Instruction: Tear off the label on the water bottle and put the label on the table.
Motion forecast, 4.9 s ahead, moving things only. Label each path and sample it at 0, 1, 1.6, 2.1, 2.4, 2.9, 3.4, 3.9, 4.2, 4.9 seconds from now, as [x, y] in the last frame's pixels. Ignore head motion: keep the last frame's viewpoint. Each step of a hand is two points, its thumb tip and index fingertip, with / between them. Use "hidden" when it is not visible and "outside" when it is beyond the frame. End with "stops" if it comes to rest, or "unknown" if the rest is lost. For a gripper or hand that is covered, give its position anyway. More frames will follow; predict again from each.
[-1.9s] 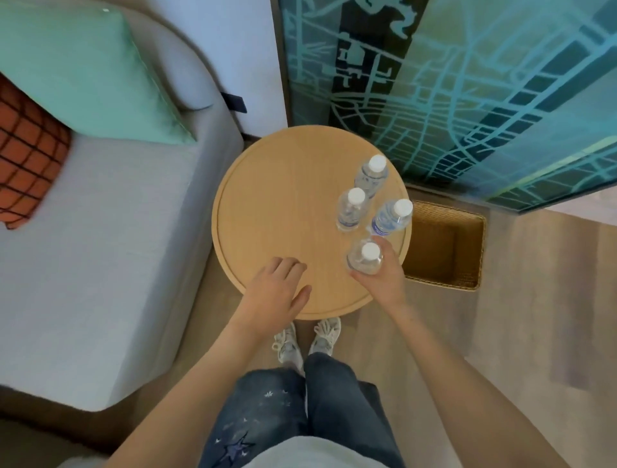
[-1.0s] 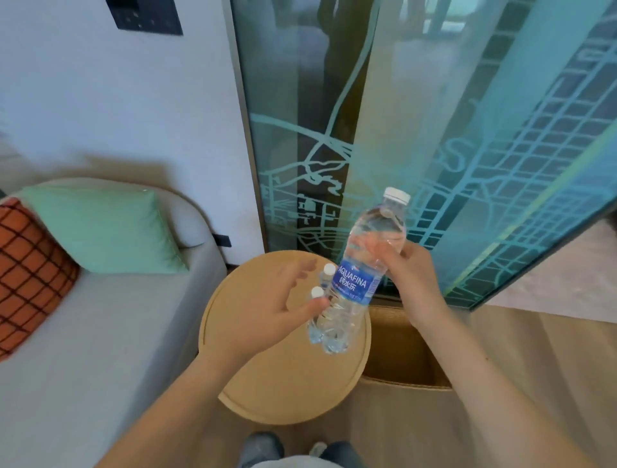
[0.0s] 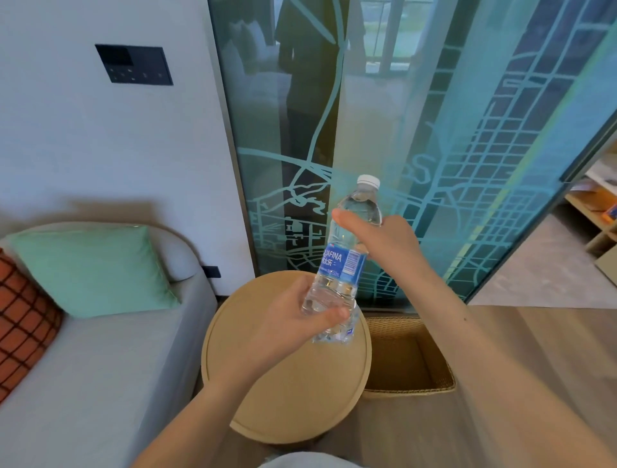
clear water bottle with white cap: [345, 251] [319, 230] [303, 235] [299, 238] [297, 241] [300, 249] [296, 250] [297, 238] [304, 246] [317, 251]
blue Aquafina label: [341, 264] [316, 246] [300, 254] [296, 256] [294, 260] [293, 269] [293, 267] [295, 248] [302, 254] [317, 257]
left hand: [346, 305]/[337, 281] [329, 282]/[328, 271] [315, 287]/[309, 270] [309, 290]/[305, 271] [311, 292]/[302, 269] [308, 300]/[287, 272] [310, 297]/[305, 277] [310, 282]/[312, 265] [310, 287]/[315, 274] [302, 247]/[291, 236]
right hand: [336, 208]/[350, 234] [319, 227]/[338, 247] [315, 238]/[317, 253] [308, 238]/[311, 255] [310, 246]/[310, 261] [315, 263]/[316, 274] [314, 263]/[322, 276] [318, 240]/[315, 238] [321, 208]/[303, 216] [321, 214]/[312, 215]

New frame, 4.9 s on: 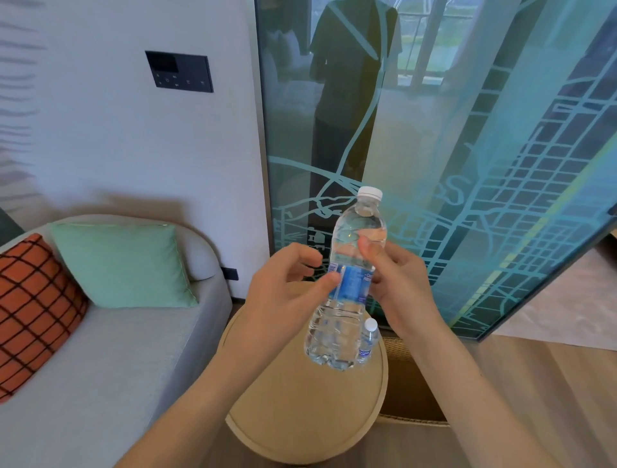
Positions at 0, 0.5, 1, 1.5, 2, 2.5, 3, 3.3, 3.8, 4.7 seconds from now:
clear water bottle with white cap: [351, 278] [350, 286] [346, 292] [346, 295] [350, 292] [353, 293] [350, 291] [350, 291] [355, 287] [363, 287]
blue Aquafina label: [351, 284] [348, 293] [347, 299] [347, 302] [348, 300] [349, 304] [347, 301] [347, 301] [352, 297] [360, 295]
left hand: [338, 275]/[326, 260] [358, 287]/[337, 275] [346, 291]/[333, 283] [339, 289]/[332, 282] [338, 288]/[334, 281] [336, 290]/[339, 301] [331, 290]/[333, 294] [328, 287]/[332, 291] [343, 288]/[338, 280] [338, 289]/[345, 290]
right hand: [360, 240]/[348, 239] [358, 249]/[352, 243] [355, 256]/[346, 251] [352, 260]/[348, 253] [352, 262]/[353, 253] [348, 267]/[359, 255] [344, 267]/[357, 254] [344, 264]/[356, 254] [358, 264]/[361, 251] [357, 253]/[362, 242]

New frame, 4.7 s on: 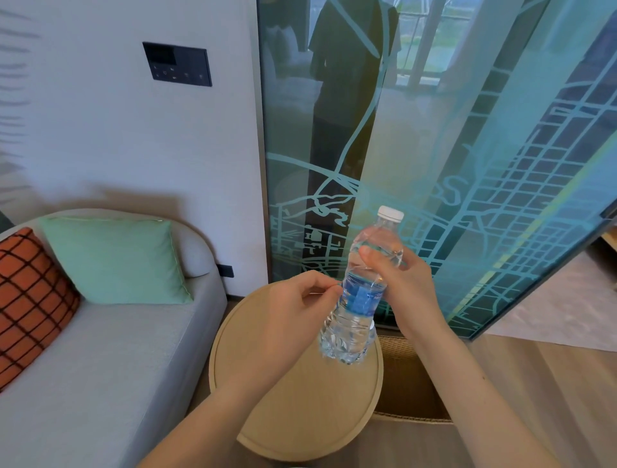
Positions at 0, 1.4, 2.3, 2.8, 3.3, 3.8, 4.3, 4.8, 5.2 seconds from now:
clear water bottle with white cap: [364, 286] [363, 296] [344, 310] [345, 301] [347, 285] [341, 290] [322, 284] [306, 283] [298, 285]
blue Aquafina label: [362, 294] [348, 301] [336, 311] [345, 315] [344, 299] [339, 303] [337, 308] [330, 304] [322, 303]
left hand: [339, 288]/[346, 289] [308, 281]/[312, 285] [301, 280]/[304, 285] [277, 264]/[280, 262] [334, 331]/[321, 302] [346, 338]/[338, 311] [324, 336]/[320, 310] [313, 329]/[309, 306] [309, 324]/[308, 306]
right hand: [359, 252]/[364, 241] [363, 254]/[364, 254] [346, 271]/[334, 269] [345, 265]/[339, 258] [344, 251]/[347, 247] [341, 252]/[338, 251] [337, 281]/[334, 287] [333, 298]/[331, 298] [325, 306]/[322, 302]

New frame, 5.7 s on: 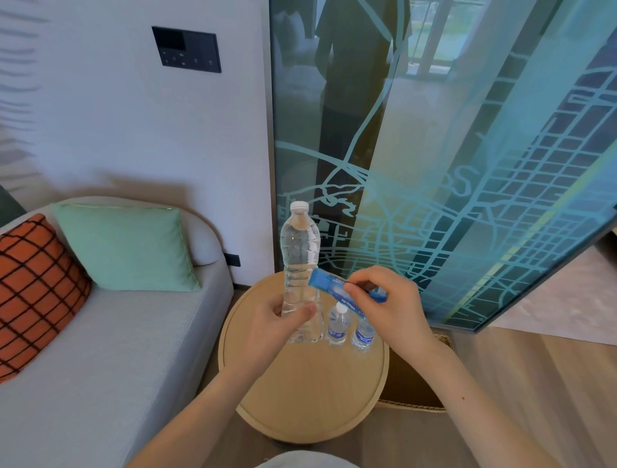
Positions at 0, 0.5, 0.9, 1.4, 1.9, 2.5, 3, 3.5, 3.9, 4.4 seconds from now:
clear water bottle with white cap: [301, 270] [291, 271] [280, 298] [278, 329] [279, 319] [280, 327] stops
blue Aquafina label: [339, 290] [353, 303] [339, 336] [332, 368] [328, 367] [325, 373] [331, 369] stops
left hand: [313, 303]/[313, 295] [309, 314]/[302, 293] [302, 336]/[291, 313] [291, 353]/[283, 344] [289, 340]/[281, 329] [292, 345]/[287, 330] [283, 349]/[271, 333] [298, 368]/[294, 358] [304, 404]/[301, 383] [335, 351]/[328, 340]
right hand: [348, 287]/[345, 287] [357, 293]/[354, 296] [344, 326]/[342, 330] [329, 357]/[329, 354] [328, 366]/[326, 359] [326, 374]/[328, 365] [327, 360]/[332, 352] [350, 367]/[350, 360] [360, 396]/[364, 383] [379, 367]/[385, 354]

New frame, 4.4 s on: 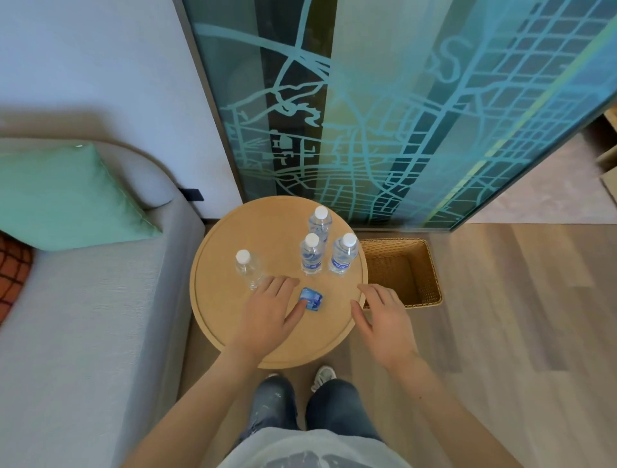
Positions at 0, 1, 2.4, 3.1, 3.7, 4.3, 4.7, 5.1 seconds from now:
clear water bottle with white cap: [311, 254] [310, 252] [284, 165] [271, 185] [273, 185] [286, 178] [277, 176] [275, 181]
blue Aquafina label: [310, 263] hidden [294, 183] [282, 192] [282, 191] [293, 183] [290, 196] [288, 198]
left hand: [304, 299]/[297, 286] [324, 261]/[308, 239] [294, 88]/[281, 95] [260, 109]/[259, 119] [257, 116]/[260, 121] [257, 112]/[241, 111] [307, 133]/[243, 131] [287, 128]/[233, 129]
right hand: [354, 304]/[360, 289] [344, 292]/[349, 282] [273, 240]/[272, 191] [260, 249]/[257, 216] [258, 248]/[257, 217] [264, 237]/[279, 212] [262, 243]/[282, 218] [264, 250]/[288, 209]

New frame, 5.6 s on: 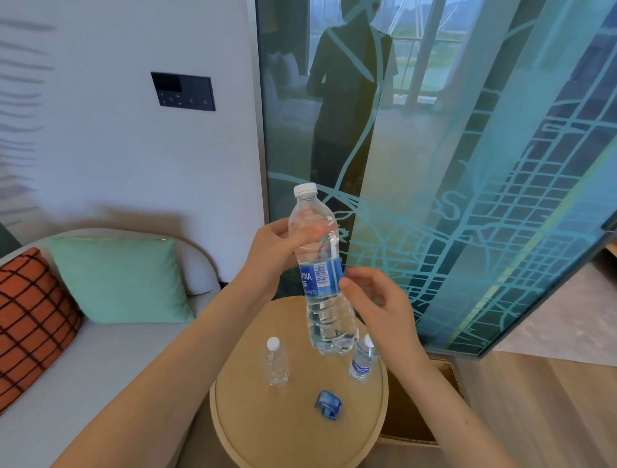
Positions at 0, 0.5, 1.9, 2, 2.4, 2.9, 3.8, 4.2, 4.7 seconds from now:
clear water bottle with white cap: [320, 268] [321, 283] [322, 299] [322, 297] [332, 282] [334, 289] [342, 286] [348, 284] [355, 287]
blue Aquafina label: [321, 277] [322, 292] [319, 308] [320, 306] [328, 293] [330, 298] [338, 296] [338, 293] [333, 288]
left hand: [323, 228]/[311, 223] [320, 241]/[316, 235] [327, 257]/[326, 247] [329, 254]/[330, 245] [335, 286]/[324, 271] [337, 290]/[324, 280] [318, 288]/[323, 296] [309, 286]/[312, 297] [290, 270]/[290, 279]
right hand: [342, 281]/[342, 273] [338, 281]/[339, 272] [325, 265]/[326, 246] [328, 262]/[331, 245] [339, 245]/[348, 233] [341, 251]/[348, 240] [350, 249]/[364, 240] [353, 246]/[364, 233] [362, 248]/[361, 235]

